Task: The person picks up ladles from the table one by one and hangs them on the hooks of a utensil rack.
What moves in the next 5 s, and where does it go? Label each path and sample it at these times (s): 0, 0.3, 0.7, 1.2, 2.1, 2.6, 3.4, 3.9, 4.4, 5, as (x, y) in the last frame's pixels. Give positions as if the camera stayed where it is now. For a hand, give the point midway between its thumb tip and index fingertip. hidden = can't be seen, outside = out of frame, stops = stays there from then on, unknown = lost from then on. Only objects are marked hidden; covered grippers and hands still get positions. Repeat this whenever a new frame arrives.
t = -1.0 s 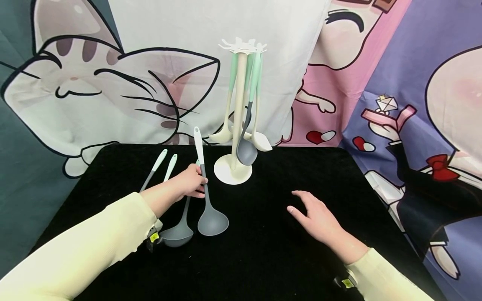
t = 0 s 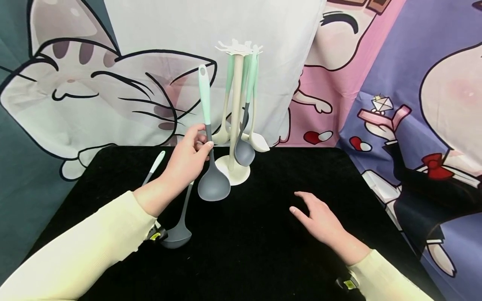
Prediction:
gray ladle with mint handle: (209, 138) (217, 130) (231, 127) (238, 126) (242, 127) (240, 124) stops
left hand: (209, 135) (217, 128) (230, 122) (238, 121) (242, 123) (241, 126) (234, 134) (222, 151) (202, 176) (187, 189)

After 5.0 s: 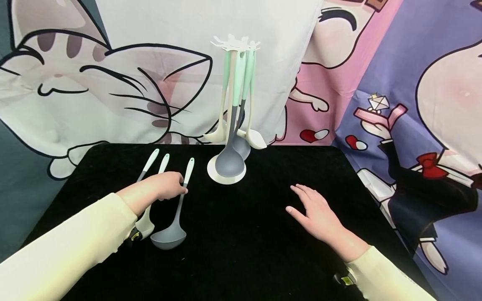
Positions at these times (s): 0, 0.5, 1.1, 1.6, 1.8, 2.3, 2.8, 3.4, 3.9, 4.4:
gray ladle with mint handle: (180, 205) (180, 205) (180, 206) (181, 206) (182, 204) (181, 198) (180, 184) (174, 154) (170, 123) (181, 117)
left hand: (182, 189) (178, 202) (179, 207) (180, 208) (181, 207) (181, 193) (180, 180) (173, 150) (169, 123) (178, 118)

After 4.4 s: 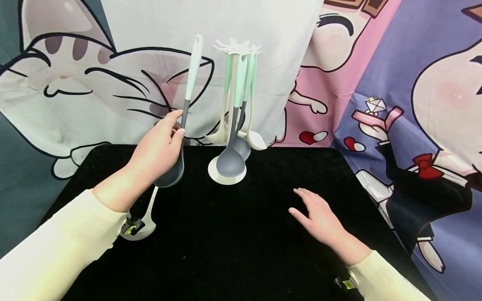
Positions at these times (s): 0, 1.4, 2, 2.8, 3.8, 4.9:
gray ladle with mint handle: (184, 118) (200, 123) (211, 120) (216, 119) stops
left hand: (181, 119) (198, 122) (209, 124) (211, 131) (188, 156) unknown

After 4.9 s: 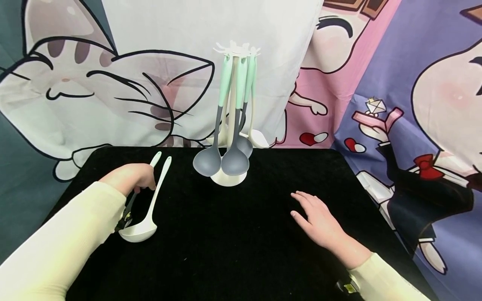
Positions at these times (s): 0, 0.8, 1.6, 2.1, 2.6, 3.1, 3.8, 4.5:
white ladle with mint handle: (154, 201) (154, 201) (156, 199) (159, 177) (159, 145) (160, 124) (179, 115) (190, 111)

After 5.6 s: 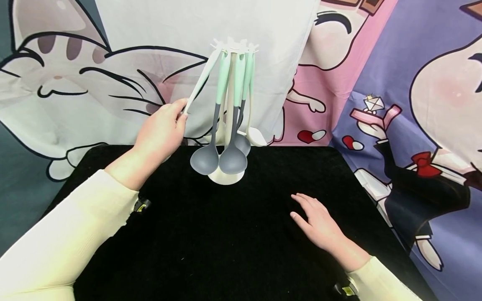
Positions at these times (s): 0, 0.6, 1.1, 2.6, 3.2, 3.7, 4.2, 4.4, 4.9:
white ladle with mint handle: (187, 109) (193, 112) (199, 108) (208, 107) stops
left hand: (185, 107) (192, 110) (197, 110) (183, 127) (166, 153) (144, 167) unknown

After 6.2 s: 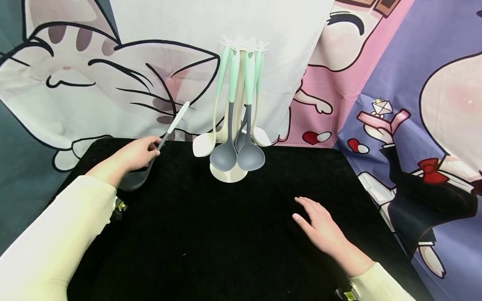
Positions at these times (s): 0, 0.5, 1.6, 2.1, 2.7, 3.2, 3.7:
gray ladle with mint handle: (157, 149) (163, 123) (182, 92) (183, 92) (176, 83) (187, 91) (195, 99)
left hand: (159, 148) (162, 121) (185, 83) (184, 83) (178, 75) (186, 85) (196, 91)

